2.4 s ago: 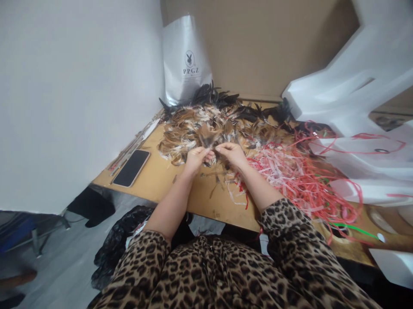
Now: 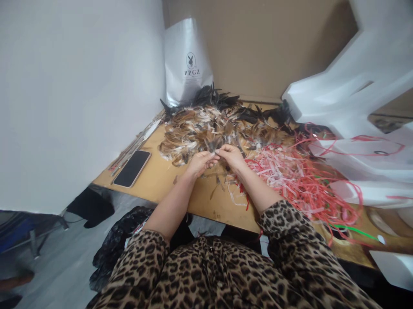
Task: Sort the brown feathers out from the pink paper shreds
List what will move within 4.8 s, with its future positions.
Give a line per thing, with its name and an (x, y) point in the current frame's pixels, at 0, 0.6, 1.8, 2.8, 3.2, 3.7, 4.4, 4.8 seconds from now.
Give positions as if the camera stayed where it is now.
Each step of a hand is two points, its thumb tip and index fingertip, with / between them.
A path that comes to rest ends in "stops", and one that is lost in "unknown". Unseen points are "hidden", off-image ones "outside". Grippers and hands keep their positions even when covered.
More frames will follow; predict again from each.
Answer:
right hand: (216, 151)/(219, 153) (222, 151)/(221, 150) (227, 144)/(226, 141) (217, 148)/(218, 150) (215, 150)/(216, 151) (215, 151)/(220, 156) (212, 157)/(213, 147) (214, 156)/(216, 156)

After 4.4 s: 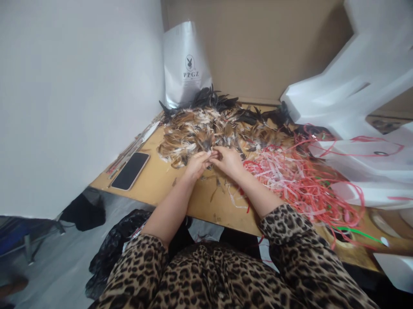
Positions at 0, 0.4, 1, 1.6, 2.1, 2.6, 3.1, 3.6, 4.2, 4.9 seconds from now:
small bunch of brown feathers: (208, 144) (210, 147) (208, 146) (209, 147) (211, 149) (216, 153) (216, 153) (216, 153) (217, 155) (224, 157)
left hand: (212, 153)/(214, 153) (214, 155)/(216, 155) (211, 153)/(212, 153) (213, 154)/(215, 155) (214, 156)/(215, 157) (218, 163)/(220, 162) (218, 162)/(220, 162) (217, 162)/(220, 162) (219, 163)/(221, 163) (223, 165)/(221, 167)
right hand: (212, 159)/(213, 149) (213, 157)/(216, 157) (224, 160)/(223, 160) (236, 190)/(230, 190) (233, 164)/(231, 165) (235, 159)/(232, 158) (235, 157)/(233, 157) (237, 157)/(235, 154) (227, 165)/(226, 166) (229, 162)/(228, 164)

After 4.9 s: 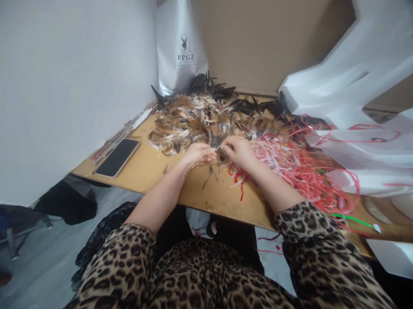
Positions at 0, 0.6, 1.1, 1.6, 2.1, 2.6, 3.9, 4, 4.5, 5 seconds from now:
small bunch of brown feathers: (217, 142) (216, 151) (221, 140) (216, 146) (230, 152) (218, 145) (216, 147) (216, 147) stops
left hand: (216, 150)/(215, 153) (223, 169)/(218, 172) (220, 150)/(219, 153) (218, 152)/(217, 155) (224, 155)/(223, 158) (216, 149)/(217, 150) (216, 153)/(219, 153) (216, 154)/(219, 154) (219, 157)/(220, 157) (221, 160)/(221, 160)
right hand: (223, 146)/(222, 149) (217, 160)/(219, 162) (221, 148)/(222, 150) (216, 155)/(218, 158) (224, 149)/(224, 150) (217, 148)/(218, 149) (222, 149)/(222, 152) stops

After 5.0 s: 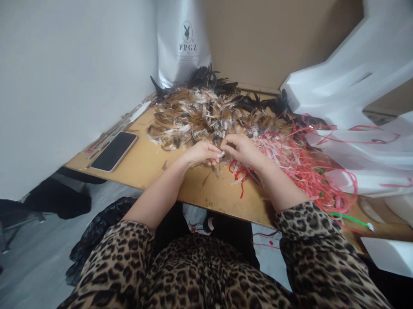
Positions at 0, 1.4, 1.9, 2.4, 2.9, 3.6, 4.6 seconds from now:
left hand: (223, 156)/(222, 157) (221, 143)/(222, 144) (223, 149)/(224, 146) (222, 145)/(219, 145) stops
right hand: (223, 147)/(223, 151) (224, 138)/(227, 141) (222, 143)/(221, 145) (224, 142)/(221, 141) (225, 145)/(221, 145) stops

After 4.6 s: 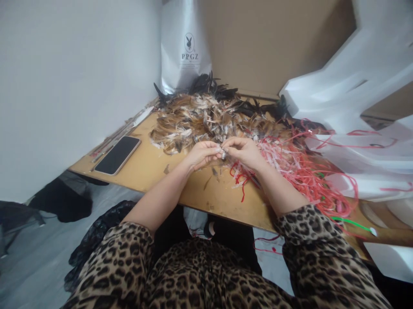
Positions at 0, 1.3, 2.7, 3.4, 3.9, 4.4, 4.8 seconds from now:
right hand: (225, 149)/(224, 150) (223, 147)/(223, 150) (224, 154)/(223, 152) (224, 154)/(224, 155) (224, 148)/(223, 144) (225, 148)/(224, 148) (231, 145)/(232, 146)

